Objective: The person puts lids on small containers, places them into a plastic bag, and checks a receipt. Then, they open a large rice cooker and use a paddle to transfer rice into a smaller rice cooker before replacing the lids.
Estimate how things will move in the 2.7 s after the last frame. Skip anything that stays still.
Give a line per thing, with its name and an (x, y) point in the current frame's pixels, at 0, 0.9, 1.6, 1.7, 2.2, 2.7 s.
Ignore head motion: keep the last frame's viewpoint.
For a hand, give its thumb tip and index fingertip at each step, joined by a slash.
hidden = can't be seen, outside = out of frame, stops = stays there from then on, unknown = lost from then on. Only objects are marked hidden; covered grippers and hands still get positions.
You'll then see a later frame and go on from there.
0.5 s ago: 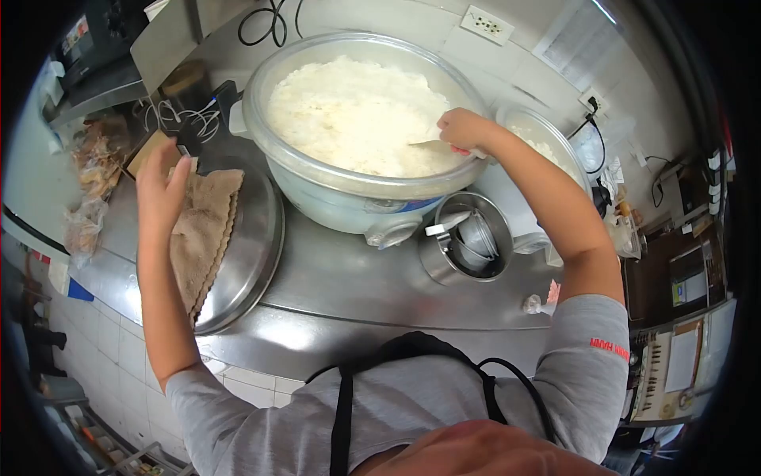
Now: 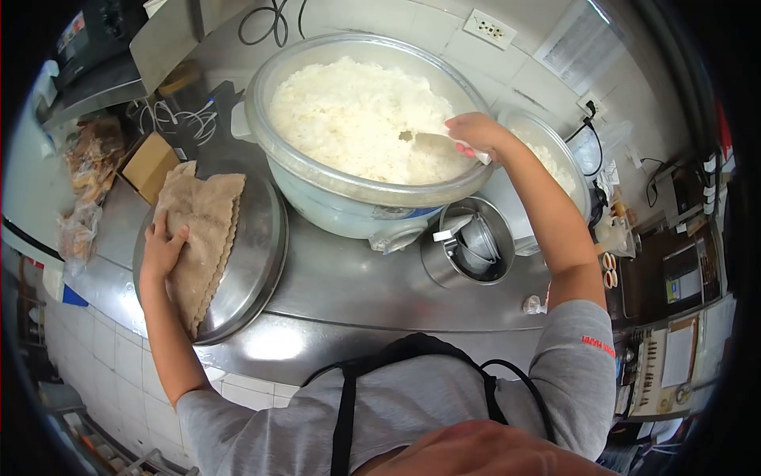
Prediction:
white rice paddle: (442, 142) (550, 130) (576, 156) (579, 160) (592, 175) (593, 178)
large steel rice cooker lid: (216, 252) (204, 249) (201, 251) (199, 251) (214, 264) (409, 139)
brown cloth: (200, 236) (180, 232) (171, 234) (167, 231) (162, 252) (417, 96)
left hand: (185, 233)/(165, 210) (157, 247)/(155, 222) (145, 249)/(140, 222) (141, 251)/(135, 223) (113, 269)/(112, 214) (371, 59)/(379, 44)
right hand: (454, 133)/(448, 128) (556, 141)/(550, 131) (561, 187)/(558, 185) (555, 186)/(551, 184) (587, 204)/(596, 188) (586, 206)/(596, 190)

